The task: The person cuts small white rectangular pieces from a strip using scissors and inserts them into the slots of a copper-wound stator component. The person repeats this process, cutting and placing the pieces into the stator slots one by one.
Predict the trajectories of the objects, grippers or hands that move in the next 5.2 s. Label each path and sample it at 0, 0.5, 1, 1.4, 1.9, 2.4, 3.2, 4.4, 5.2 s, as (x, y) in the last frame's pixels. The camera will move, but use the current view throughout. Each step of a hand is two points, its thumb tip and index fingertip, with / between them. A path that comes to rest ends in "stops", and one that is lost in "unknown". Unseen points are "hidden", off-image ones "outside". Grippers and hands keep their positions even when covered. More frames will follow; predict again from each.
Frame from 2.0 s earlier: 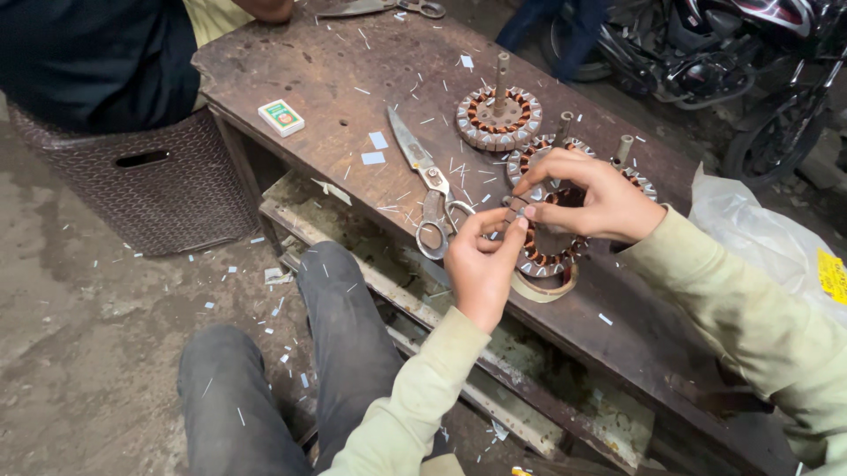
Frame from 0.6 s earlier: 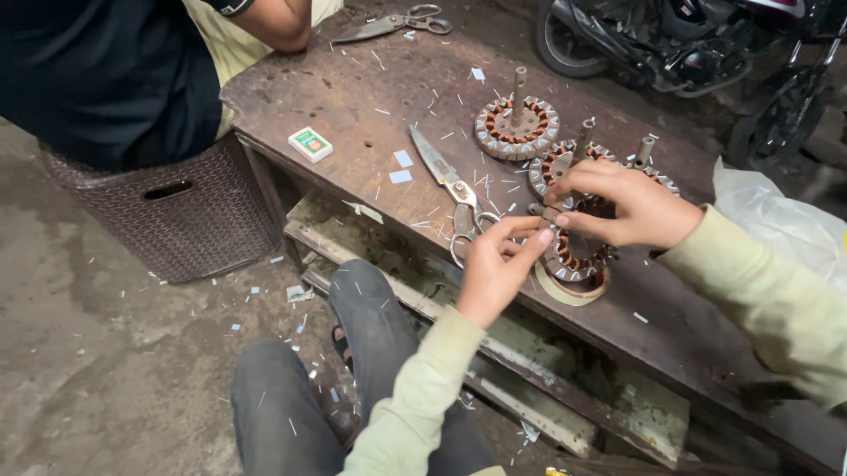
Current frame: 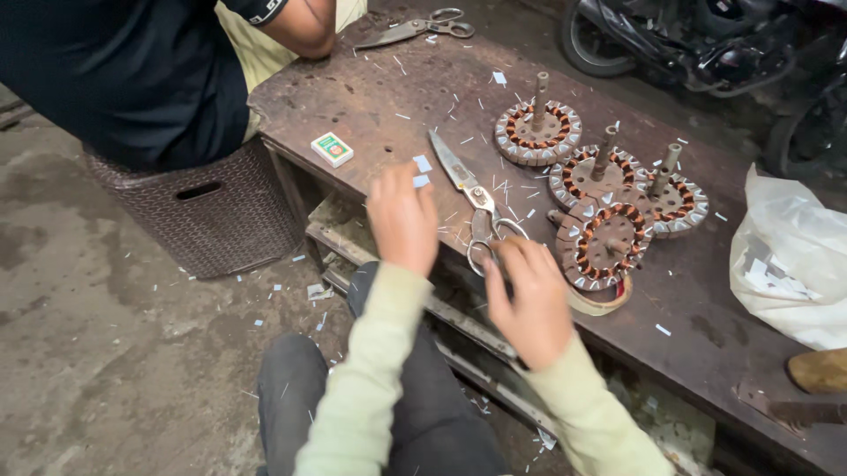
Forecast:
large steel scissors with shiny handles: (478, 197) (486, 249) (458, 330) (455, 313) (451, 304) (452, 310) (450, 364) (472, 389) (468, 394)
small white paper piece: (421, 181) (435, 234) (442, 237) (436, 245) (438, 247) (436, 244) (413, 241) (415, 280) (443, 267)
left hand: (426, 191)/(416, 169) (423, 238)/(420, 228) (437, 241)/(439, 234) (440, 254)/(435, 242) (438, 258)/(434, 246) (438, 252)/(432, 238) (403, 237)/(404, 217) (428, 272)/(419, 242) (430, 261)/(421, 234)
right hand: (490, 264)/(498, 246) (474, 311)/(497, 295) (448, 373)/(453, 374) (428, 340)/(454, 344) (430, 349)/(452, 348) (436, 346)/(451, 357) (471, 425)/(453, 419) (504, 467)/(471, 445) (498, 459)/(462, 442)

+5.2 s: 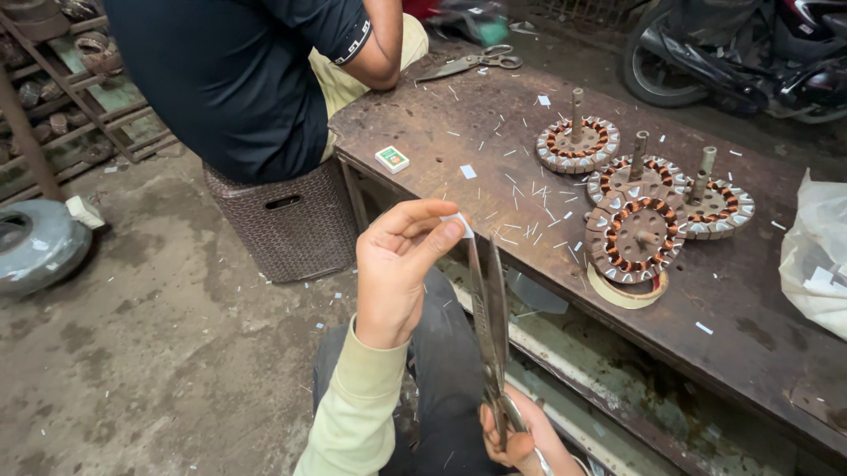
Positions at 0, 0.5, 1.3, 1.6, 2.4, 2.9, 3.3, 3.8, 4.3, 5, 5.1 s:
large steel scissors with shiny handles: (494, 370) (493, 361) (495, 363) (490, 367) (502, 369) (505, 362) (495, 325) (504, 195) stops
small white paper piece: (461, 225) (465, 245) (461, 230) (452, 233) (458, 251) (480, 265) (438, 236) (459, 222) (506, 246) (566, 298) (574, 295)
left hand: (455, 229)/(450, 208) (460, 248)/(455, 226) (456, 240)/(449, 218) (450, 239)/(449, 216) (457, 262)/(447, 237) (475, 276)/(468, 253) (440, 242)/(431, 220) (450, 230)/(450, 219) (496, 252)/(498, 243) (557, 292)/(541, 284) (567, 289)/(553, 281)
right hand: (518, 434)/(489, 425) (495, 407)/(492, 413) (509, 399)/(489, 414) (531, 439)/(492, 429) (503, 449)/(513, 436) (501, 406)/(501, 405) (479, 378)/(489, 377) (496, 222)/(506, 218) (517, 255)/(519, 243) (570, 308)/(572, 286) (574, 302)/(583, 283)

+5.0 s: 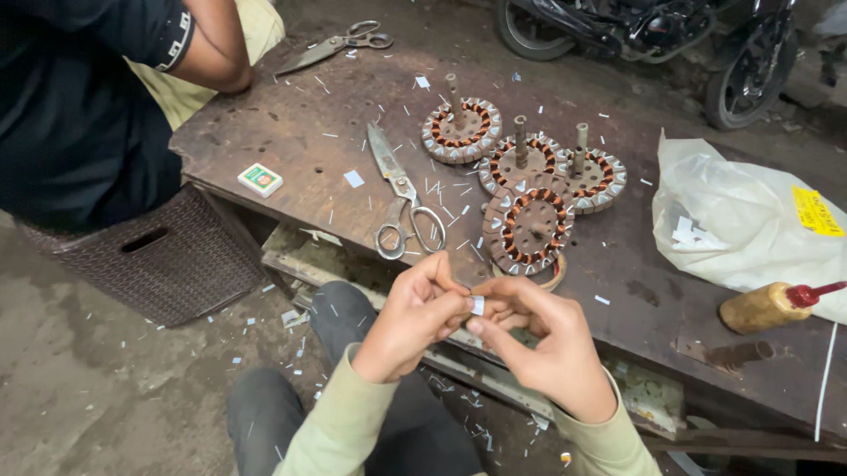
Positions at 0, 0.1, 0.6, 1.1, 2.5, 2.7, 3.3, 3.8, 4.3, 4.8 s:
copper-wound stator with shaft: (528, 227) (528, 227) (523, 229) (556, 223) (555, 244) (555, 250) (558, 254) (537, 223) (520, 236) (533, 224)
small white paper piece: (476, 305) (483, 303) (532, 179) hidden (573, 225) (571, 226) (575, 216) hidden hidden hidden
small white paper piece: (353, 178) (353, 178) (353, 178) (353, 178) (353, 178) (353, 178) (353, 178) (353, 178) (353, 178) (356, 209)
left hand: (467, 299)/(450, 295) (476, 293)/(461, 289) (530, 201)/(520, 170) (557, 234)/(566, 195) (571, 246)/(567, 215) (567, 254)/(558, 224) (564, 247)/(560, 207) (540, 211)/(525, 191) (466, 223)/(462, 220) (360, 244)/(355, 199)
right hand: (481, 318)/(479, 294) (484, 314)/(488, 293) (536, 182)/(541, 176) (582, 219)/(590, 215) (576, 240)/(587, 222) (574, 243)/(587, 226) (585, 240)/(591, 215) (573, 186)/(562, 181) (502, 195)/(490, 185) (387, 242)/(404, 219)

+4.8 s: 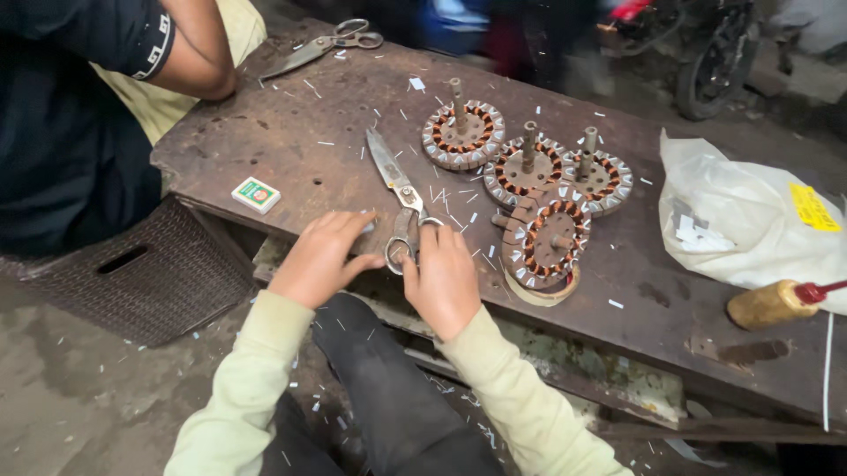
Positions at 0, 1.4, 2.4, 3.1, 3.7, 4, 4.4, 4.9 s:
large steel scissors with shiny handles: (409, 197) (427, 336) (443, 344) (449, 374) (452, 391) (452, 395) (460, 395) (460, 411)
small white paper piece: (367, 226) (406, 278) (384, 279) (401, 266) (394, 272) (411, 295) (420, 311) (389, 310)
left hand: (375, 263)/(367, 216) (413, 285)/(409, 270) (407, 282)/(402, 268) (403, 281)/(399, 256) (398, 296)/(392, 277) (417, 312)/(410, 288) (423, 333)/(412, 308) (408, 347)/(385, 301)
right hand: (404, 260)/(421, 236) (406, 368)/(427, 364) (425, 378)/(432, 380) (449, 430)/(446, 430) (461, 459)/(456, 447) outside/(460, 453) outside/(481, 464) outside/(458, 464)

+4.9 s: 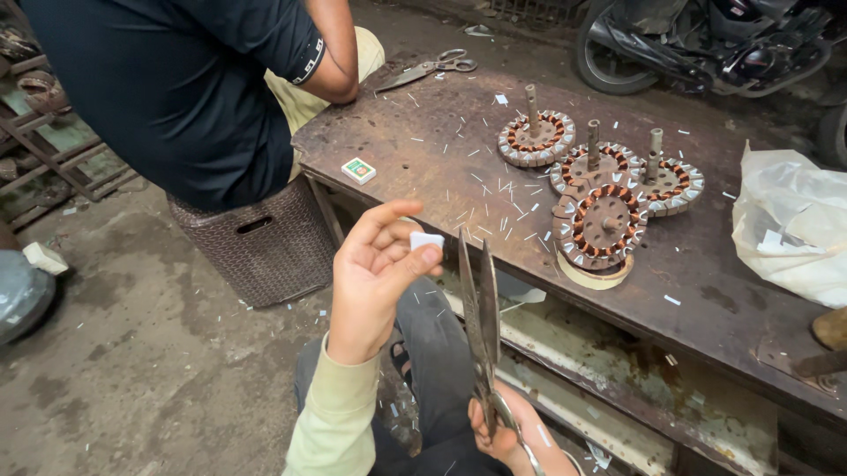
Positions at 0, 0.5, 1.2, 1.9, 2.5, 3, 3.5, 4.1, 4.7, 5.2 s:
large steel scissors with shiny handles: (484, 373) (481, 372) (480, 362) (484, 387) (491, 375) (492, 375) (494, 383) (486, 370) (469, 345) (451, 322)
small white paper piece: (426, 242) (439, 247) (452, 255) (448, 259) (467, 275) (475, 283) (478, 293) (449, 273) hidden hidden
left hand: (430, 252)/(419, 216) (449, 255)/(439, 231) (446, 259)/(439, 233) (446, 265)/(439, 230) (460, 279)/(461, 249) (467, 287)/(466, 263) (468, 297)/(466, 276) (438, 270)/(440, 255) (419, 288)/(411, 269) (401, 262)/(393, 245)
right hand: (488, 428)/(474, 416) (503, 429)/(480, 425) (502, 433)/(481, 419) (494, 421)/(481, 428) (492, 412)/(489, 424) (491, 400)/(489, 420) (490, 432)/(493, 430) (479, 399)/(475, 406) (445, 434)/(474, 381) (416, 411)/(461, 355)

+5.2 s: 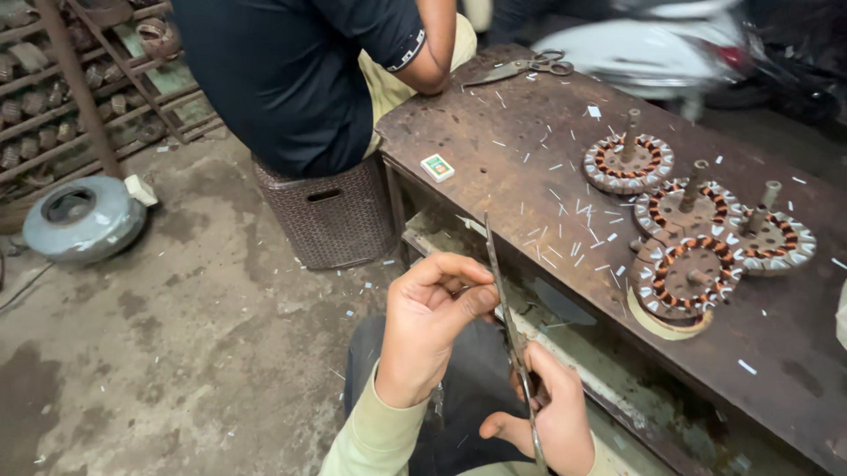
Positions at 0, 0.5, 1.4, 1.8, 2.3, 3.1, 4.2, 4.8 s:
large steel scissors with shiny handles: (516, 350) (512, 319) (526, 207) stops
copper-wound stator with shaft: (687, 272) (687, 272) (687, 272) (687, 272) (687, 272) (699, 268) (707, 283) (710, 293)
small white paper piece: hidden hidden (525, 235) (602, 270) (654, 311) (719, 252) (735, 275) (737, 285)
left hand: (489, 294)/(483, 276) (464, 266)/(447, 254) (516, 242)/(518, 231) (590, 275)/(595, 267) (644, 310)/(627, 302) (695, 269)/(703, 239) (727, 281)/(718, 252) (728, 294)/(722, 263)
right hand: (472, 436)/(522, 386) (461, 380)/(513, 327) (540, 244)/(537, 234) (616, 275)/(614, 265) (656, 316)/(656, 300) (729, 259)/(739, 245) (744, 275)/(727, 256) (737, 293)/(746, 269)

